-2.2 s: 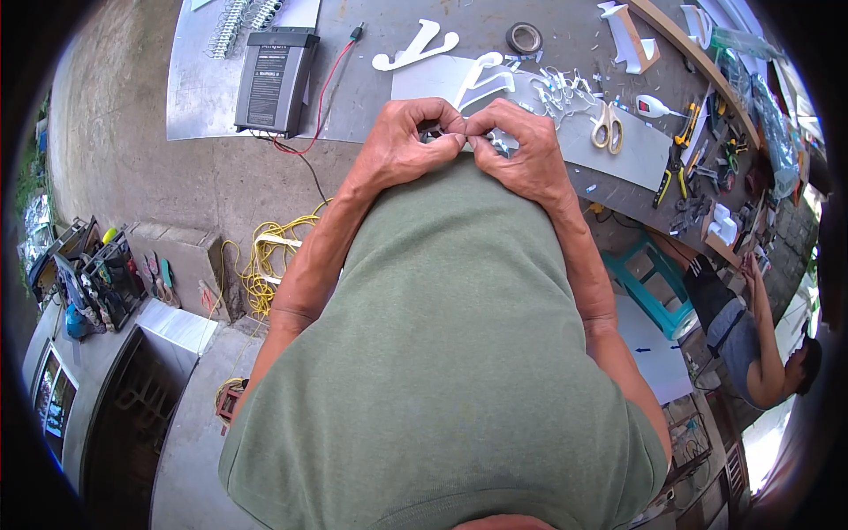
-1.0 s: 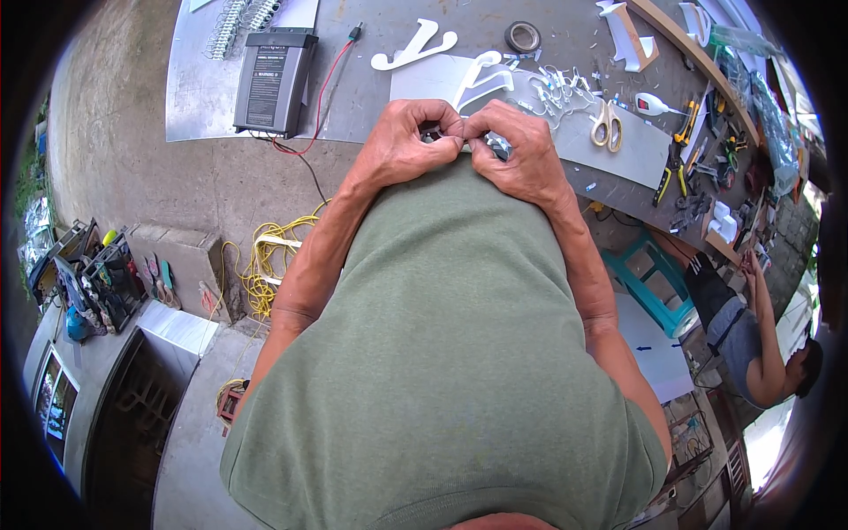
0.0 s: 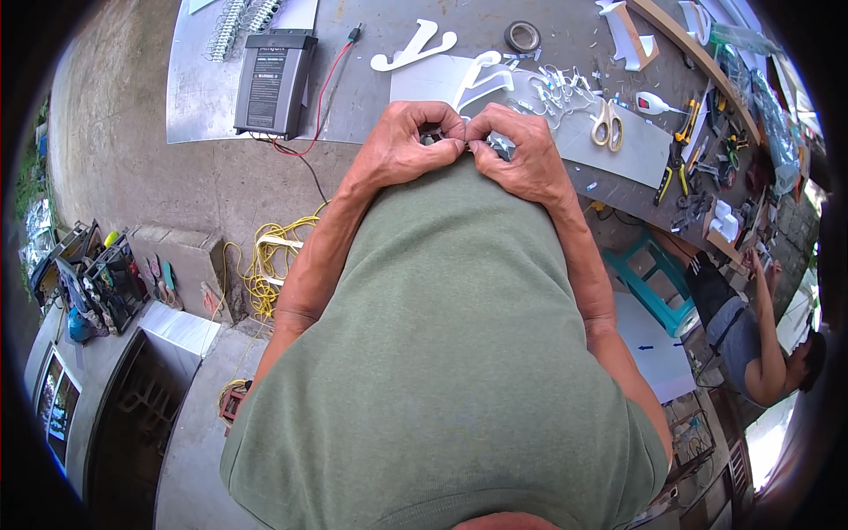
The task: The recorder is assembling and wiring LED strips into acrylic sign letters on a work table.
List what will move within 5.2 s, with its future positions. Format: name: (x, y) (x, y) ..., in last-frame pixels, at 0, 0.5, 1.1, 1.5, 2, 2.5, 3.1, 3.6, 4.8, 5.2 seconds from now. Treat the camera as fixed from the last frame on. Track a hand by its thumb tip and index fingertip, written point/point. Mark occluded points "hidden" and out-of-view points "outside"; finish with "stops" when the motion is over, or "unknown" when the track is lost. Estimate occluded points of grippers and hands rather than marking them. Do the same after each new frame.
short white LED module string: (466, 140) (462, 136) outside outside (476, 2) stops
left hand: (455, 148)/(457, 143) (452, 143)/(452, 137) outside (438, 10)/(437, 3) outside unknown
right hand: (480, 147)/(475, 137) (472, 145)/(471, 132) (572, 140)/(571, 137) (567, 133)/(569, 131) (569, 139)/(572, 135) (592, 112)/(588, 109) (591, 90)/(588, 83) (591, 85)/(589, 74) (582, 78)/(579, 71) (582, 76)/(579, 70)

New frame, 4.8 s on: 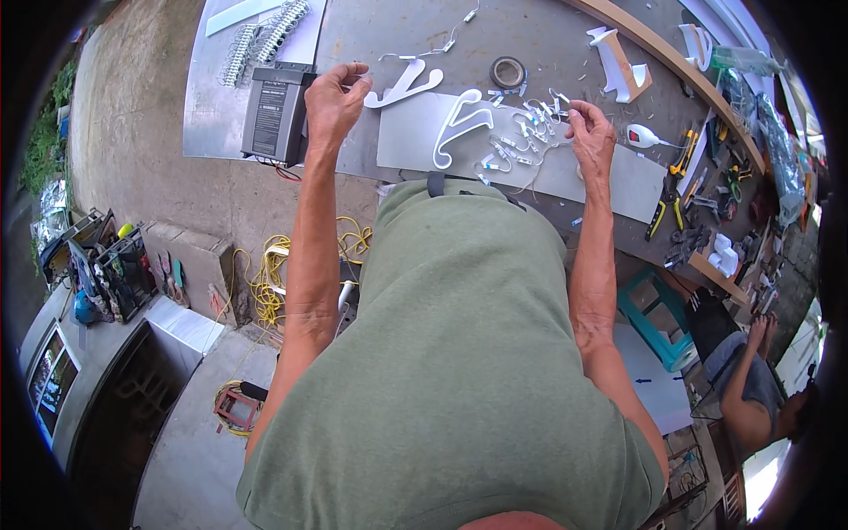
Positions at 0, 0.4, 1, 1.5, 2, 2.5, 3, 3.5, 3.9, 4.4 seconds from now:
short white LED module string: (448, 46) (448, 46) (445, 43) (434, 58) (409, 88) (408, 95) (417, 90) (406, 94) (400, 94) (395, 96)
left hand: (366, 80)/(363, 68) (377, 70)/(382, 49) (412, 60)/(414, 52) (402, 73)/(403, 68) (383, 107)/(384, 101) (395, 109)/(396, 97) (393, 104)/(396, 97) (382, 117)/(385, 84) (368, 111)/(373, 100) (362, 105)/(357, 97)
right hand: (572, 111)/(571, 104) (572, 110)/(569, 103) (479, 38)/(465, 25) (459, 48)/(449, 44) (438, 81)/(431, 79) (435, 89)/(433, 86) (462, 59)/(451, 56) (457, 74)/(452, 71) (445, 79)/(439, 76) (441, 78)/(435, 73)

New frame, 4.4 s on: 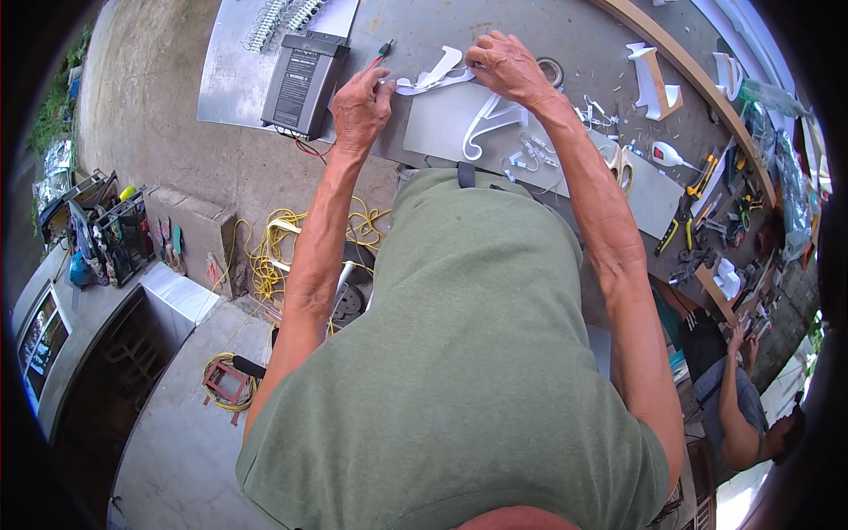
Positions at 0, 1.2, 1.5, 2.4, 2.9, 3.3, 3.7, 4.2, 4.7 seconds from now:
long tangled LED module string with blue tabs: (538, 148) (538, 148) (538, 148) (538, 148) (538, 148) (567, 142) (582, 137) (590, 135) (591, 133)
left hand: (394, 84)/(390, 76) (414, 88)/(406, 83) (418, 88)/(405, 82) (417, 89)/(405, 83) (412, 89)/(400, 85) (414, 88)/(401, 84) (413, 89)/(401, 87) (414, 77)/(405, 71) (552, 165)/(566, 143)
right hand: (478, 68)/(471, 62) (481, 63)/(472, 62) (481, 62)/(471, 62) (510, 57)/(501, 46) (567, 178)/(570, 166) (566, 170)/(569, 162) (621, 169)/(617, 165) (651, 174)/(647, 167) (654, 169)/(650, 160)

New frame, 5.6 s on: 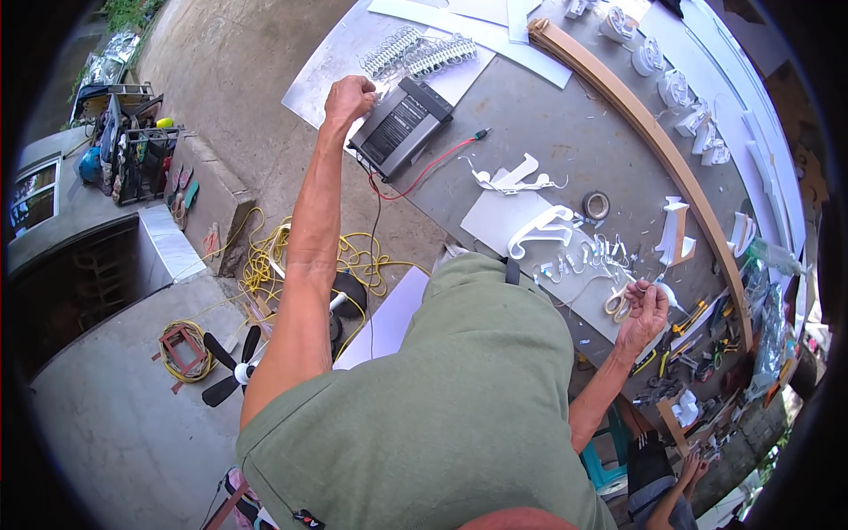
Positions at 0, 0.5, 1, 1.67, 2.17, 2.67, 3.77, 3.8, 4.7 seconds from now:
small white LED module with wire leads: (375, 93) (382, 95) (386, 94) (502, 214) (492, 221) (470, 216) (469, 212) (466, 206) (370, 101)
left hand: (377, 94)/(373, 91) (381, 86)/(378, 85) (377, 80)/(379, 80) (498, 195)/(500, 189) (492, 214)/(491, 200) (473, 206)/(475, 200) (468, 200)/(471, 195) (464, 192)/(467, 187) (370, 91)/(368, 86)
right hand: (653, 290)/(652, 284) (653, 275)/(651, 271) (640, 285)/(640, 277) (512, 230)/(515, 212) (496, 233)/(496, 224) (470, 226)/(467, 223) (479, 206)/(478, 203) (481, 204)/(479, 201) (584, 306)/(587, 302)

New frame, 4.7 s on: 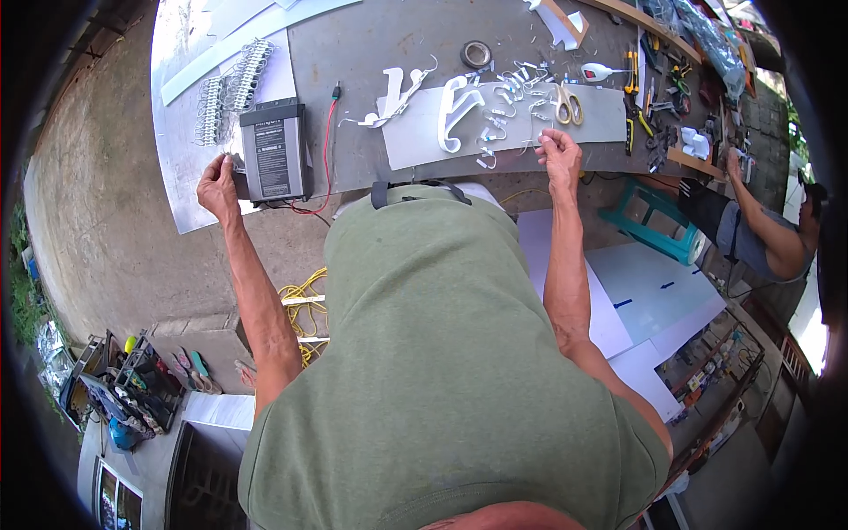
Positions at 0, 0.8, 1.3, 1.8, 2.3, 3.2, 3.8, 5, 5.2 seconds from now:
long tangled LED module string with blue tabs: (513, 99) (514, 100) (535, 106) (516, 109) (514, 108) (518, 110) (510, 111) stops
left hand: (227, 156)/(221, 155) (293, 134)/(285, 124) (498, 152)/(478, 133) (488, 129)/(483, 132) (462, 130)/(459, 128) (458, 128)/(459, 130) (436, 134)/(434, 131) (409, 136)/(406, 131) (428, 148)/(421, 165)
right hand: (543, 135)/(541, 131) (533, 118)/(538, 115) (529, 114)/(521, 104) (500, 129)/(499, 126) (489, 121)/(477, 104) (495, 132)/(495, 128) (479, 139)/(478, 134) (483, 120)/(480, 114) (487, 123)/(483, 117)

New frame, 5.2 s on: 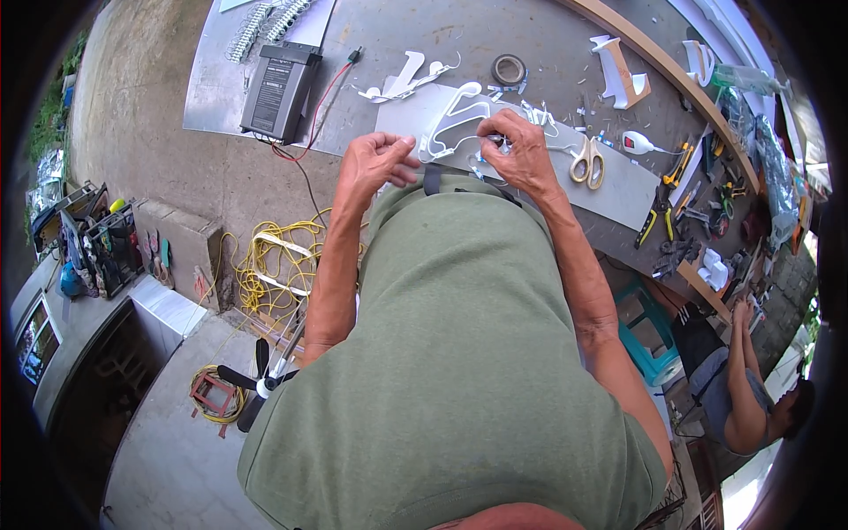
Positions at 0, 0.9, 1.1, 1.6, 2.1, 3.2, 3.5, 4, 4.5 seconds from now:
cream-handled scissors: (588, 160) (585, 154) (583, 155) (581, 170) (565, 173) (551, 187) (550, 191) (544, 192) (541, 193)
left hand: (411, 142)/(402, 157) (464, 138)/(464, 140) (464, 138)/(464, 140) (461, 129)/(464, 132) (470, 135)/(477, 136) (483, 126)/(483, 124) (483, 127)/(485, 124) (491, 126)/(492, 123) (493, 126)/(494, 124)
right hand: (485, 141)/(483, 134) (579, 165)/(587, 159) (581, 170)/(592, 164) (577, 186)/(578, 177) (562, 201)/(558, 189) (557, 224)/(549, 208) (570, 226)/(554, 222) (563, 229)/(549, 226) (562, 231)/(548, 226)

